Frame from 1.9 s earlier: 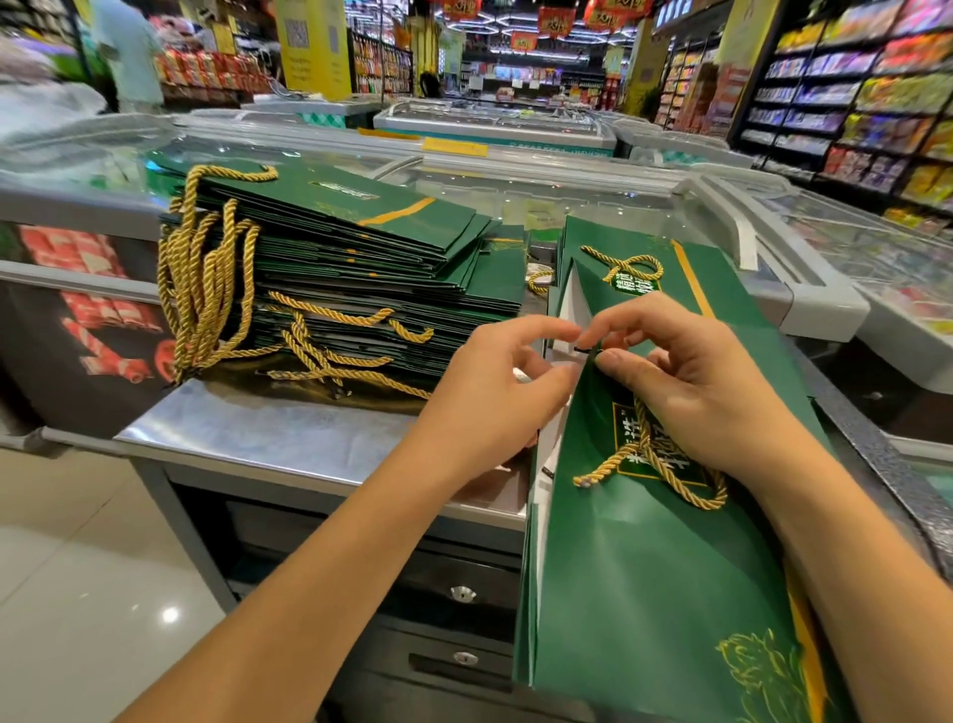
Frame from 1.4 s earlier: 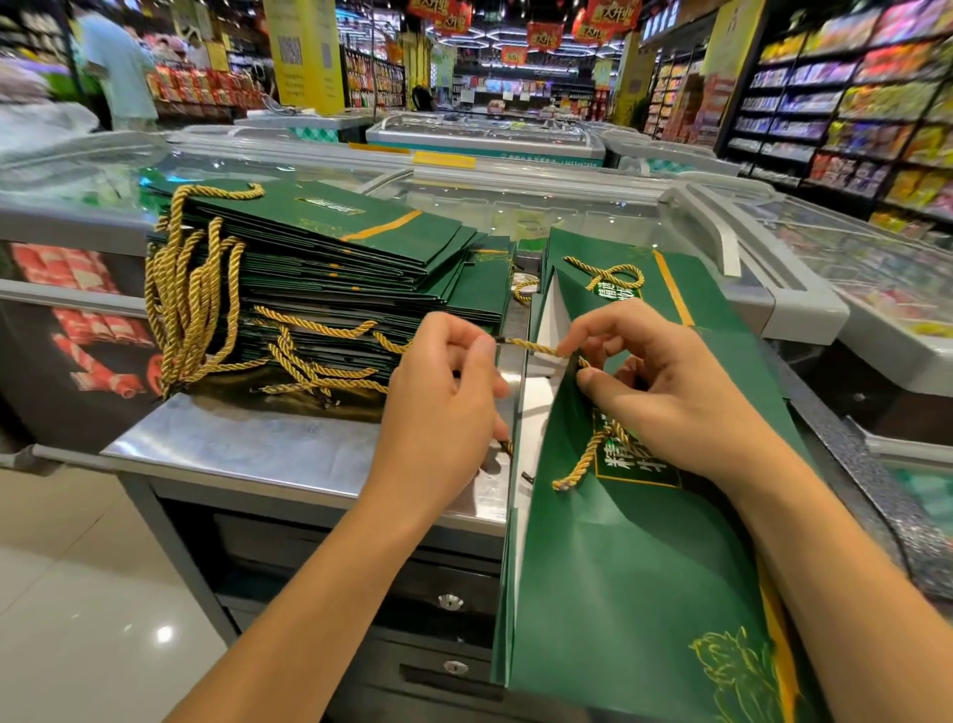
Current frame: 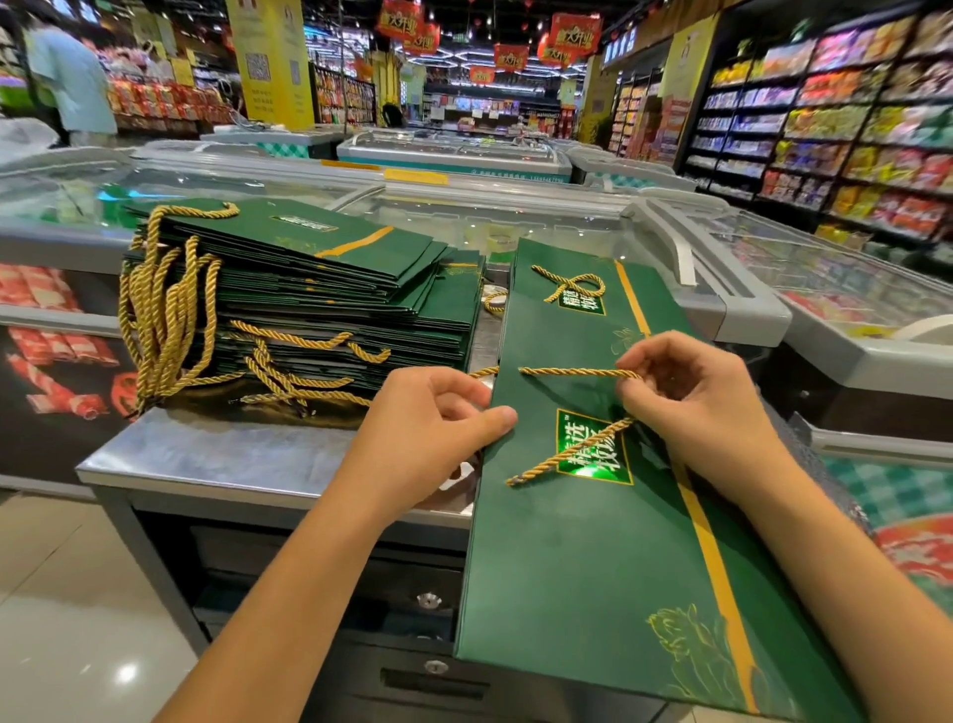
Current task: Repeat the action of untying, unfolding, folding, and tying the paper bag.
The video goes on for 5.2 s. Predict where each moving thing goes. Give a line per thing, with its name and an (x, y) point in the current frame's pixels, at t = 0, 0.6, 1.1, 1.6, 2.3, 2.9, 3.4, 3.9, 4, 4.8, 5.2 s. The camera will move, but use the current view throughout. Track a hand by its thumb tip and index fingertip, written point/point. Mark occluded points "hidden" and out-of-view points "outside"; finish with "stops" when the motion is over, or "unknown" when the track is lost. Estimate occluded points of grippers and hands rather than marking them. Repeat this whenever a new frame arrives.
green paper gift bag with gold rope handles: (625, 480) (625, 483) (623, 479) (602, 442) (640, 244) (730, 248) (629, 255) (589, 314) (581, 323) (595, 380) (601, 379)
left hand: (512, 408)/(494, 403) (510, 413)/(491, 402) (507, 406)/(492, 402) (476, 382)/(472, 376) (550, 152)/(537, 141) (547, 184)/(531, 181) (530, 321)/(519, 287) (508, 329)/(510, 291) (502, 333)/(505, 298) (551, 391)/(495, 375) (595, 441)/(598, 383)
right hand: (622, 389)/(615, 376) (601, 397)/(592, 378) (625, 372)/(623, 376) (687, 386)/(708, 360) (646, 442)/(629, 227) (912, 204)/(837, 226) (827, 307)/(834, 258) (620, 465)/(588, 426) (639, 456)/(600, 437) (679, 495)/(654, 470) (766, 491)/(701, 473)

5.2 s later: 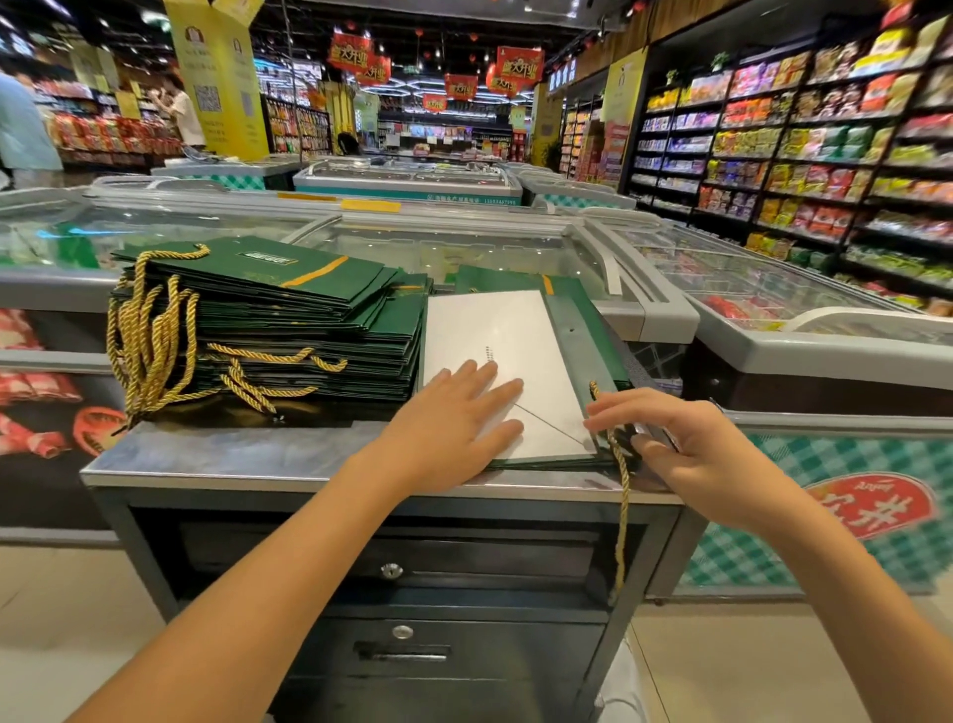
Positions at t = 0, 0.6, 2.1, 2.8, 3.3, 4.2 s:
green paper gift bag with gold rope handles: (518, 373) (509, 376) (508, 402) (516, 423) (521, 427) (523, 437)
left hand: (515, 421)/(519, 378) (519, 429)/(519, 385) (498, 456)/(512, 429) (533, 395)/(533, 388) (516, 391)/(526, 377) (568, 343)/(580, 338)
right hand: (641, 447)/(587, 435) (551, 371)/(557, 370) (564, 393)/(554, 394) (553, 389)/(546, 387) (618, 361)/(611, 339) (601, 348)/(595, 334)

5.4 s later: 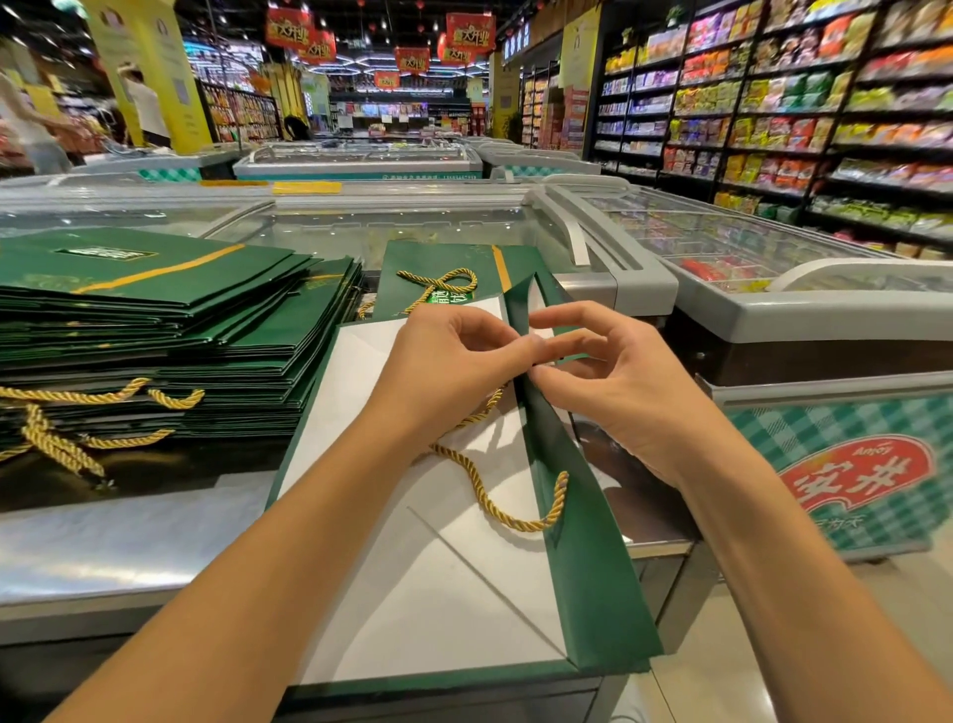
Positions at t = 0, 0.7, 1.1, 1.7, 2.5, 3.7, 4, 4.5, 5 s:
green paper gift bag with gold rope handles: (454, 484) (453, 482) (450, 483) (452, 474) (449, 472) (435, 464) (432, 386) (470, 19) (486, 242)
left hand: (540, 334)/(534, 349) (533, 341)/(516, 338) (533, 342)/(522, 342) (536, 403)/(538, 367) (455, 364)/(456, 372) (306, 421)/(297, 403) (283, 348)/(278, 321) (244, 116)/(269, 112) (385, 247)/(384, 213)
right hand: (533, 373)/(528, 323) (550, 359)/(543, 365) (663, 306)/(648, 304) (620, 313)/(622, 284) (530, 400)/(537, 341) (561, 405)/(580, 449) (597, 338)/(588, 356) (684, 112)/(649, 119) (588, 246)/(593, 237)

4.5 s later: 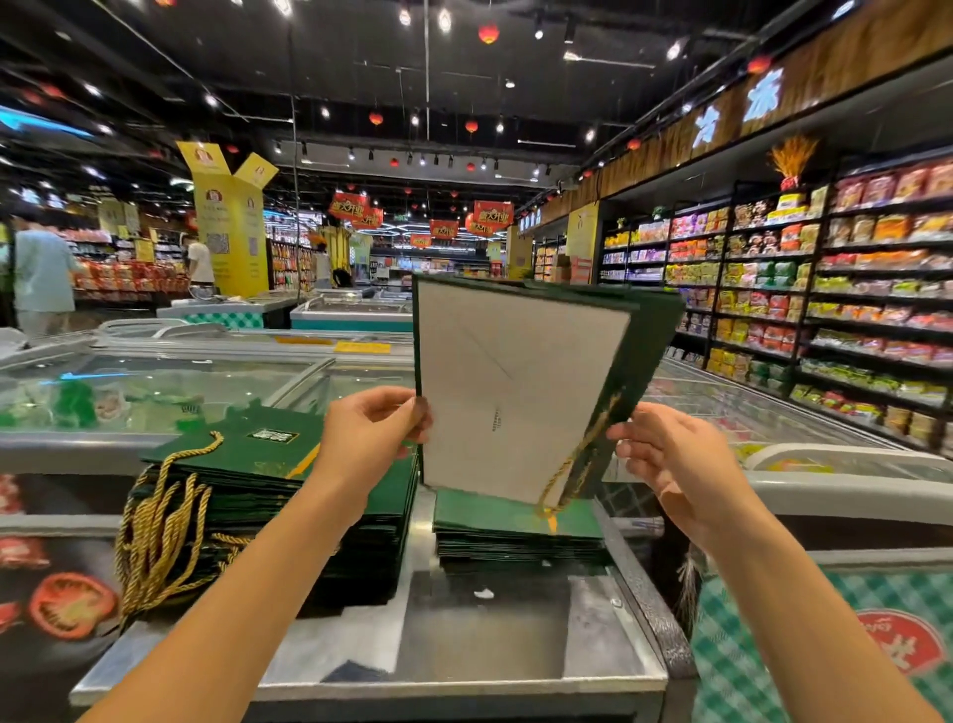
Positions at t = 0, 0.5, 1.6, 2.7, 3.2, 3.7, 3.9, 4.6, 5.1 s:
green paper gift bag with gold rope handles: (533, 391) (530, 451) (521, 464) (463, 468) stops
green paper gift bag with gold rope handles: (268, 444) (268, 444) (268, 444) (268, 444) (283, 447) (280, 451) (283, 450) (361, 389) (511, 502)
left hand: (416, 405)/(428, 404) (466, 455)/(463, 430) (510, 459)/(503, 434) (327, 433)/(324, 429) (216, 442)/(184, 448) (202, 452)/(189, 439) (204, 457)/(189, 443) (286, 442)/(257, 418) (445, 554)/(423, 526)
right hand: (633, 415)/(616, 418) (589, 459)/(593, 450) (523, 464)/(533, 440) (398, 448)/(406, 468) (327, 465)/(377, 471) (322, 472)/(374, 477) (322, 474)/(374, 482) (438, 422)/(452, 415) (584, 532)/(591, 526)

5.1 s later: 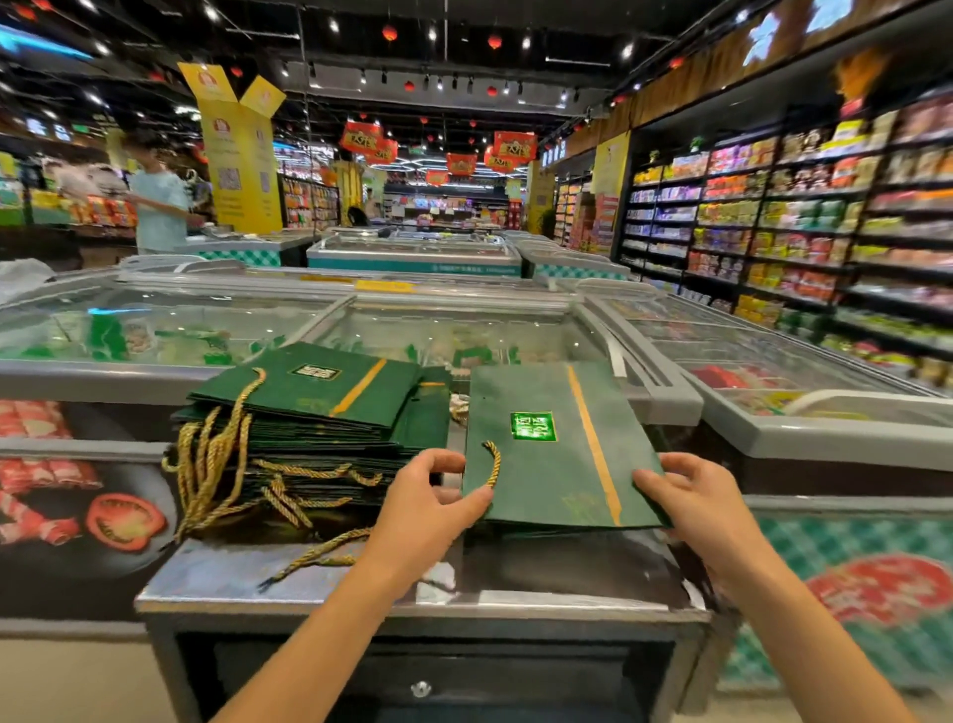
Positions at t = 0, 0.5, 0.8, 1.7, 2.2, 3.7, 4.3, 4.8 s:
green paper gift bag with gold rope handles: (558, 440) (552, 455) (555, 460) (555, 460) (549, 457) (582, 607) (567, 602) (563, 604)
left hand: (491, 488)/(467, 461) (414, 499)/(421, 491) (326, 526)/(340, 512) (378, 525)/(379, 511) (472, 479)/(468, 452) (460, 519)/(477, 514) (471, 519)/(480, 487) (483, 514)/(488, 473)
right hand: (632, 472)/(639, 467) (602, 490)/(613, 468) (455, 536)/(455, 507) (396, 516)/(395, 504) (546, 480)/(551, 490) (508, 496)/(504, 497) (510, 504)/(507, 503) (511, 503)/(500, 492)

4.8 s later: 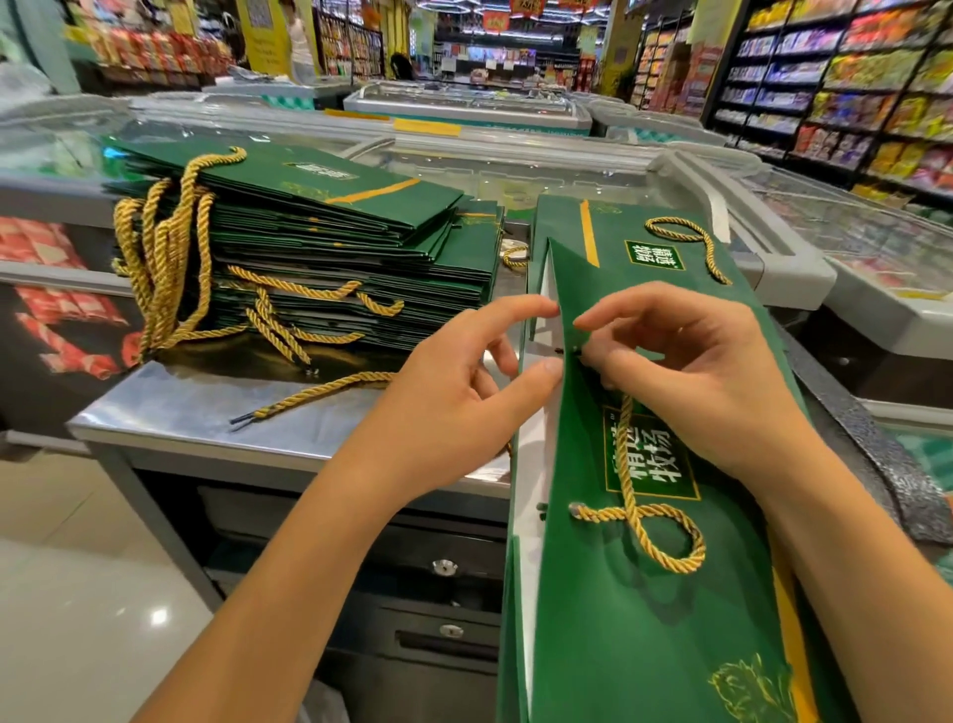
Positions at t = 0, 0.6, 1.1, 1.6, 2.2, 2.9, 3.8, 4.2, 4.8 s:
green paper gift bag with gold rope handles: (670, 499) (666, 481) (672, 476) (681, 488) (678, 487) (666, 489) (673, 502) (673, 499) (644, 464)
left hand: (547, 361)/(560, 304) (551, 369)/(563, 354) (478, 308)/(492, 319) (536, 343)/(507, 370) (536, 414)/(492, 393) (529, 399)/(489, 378) (533, 398)/(506, 375) (538, 388)/(504, 361) (504, 365)/(500, 349)
right hand: (590, 351)/(577, 331) (577, 362)/(557, 357) (575, 373)/(556, 353) (580, 387)/(557, 350) (559, 377)/(552, 328) (664, 353)/(659, 367) (641, 368)/(644, 337) (677, 338)/(670, 354) (782, 398)/(798, 384)

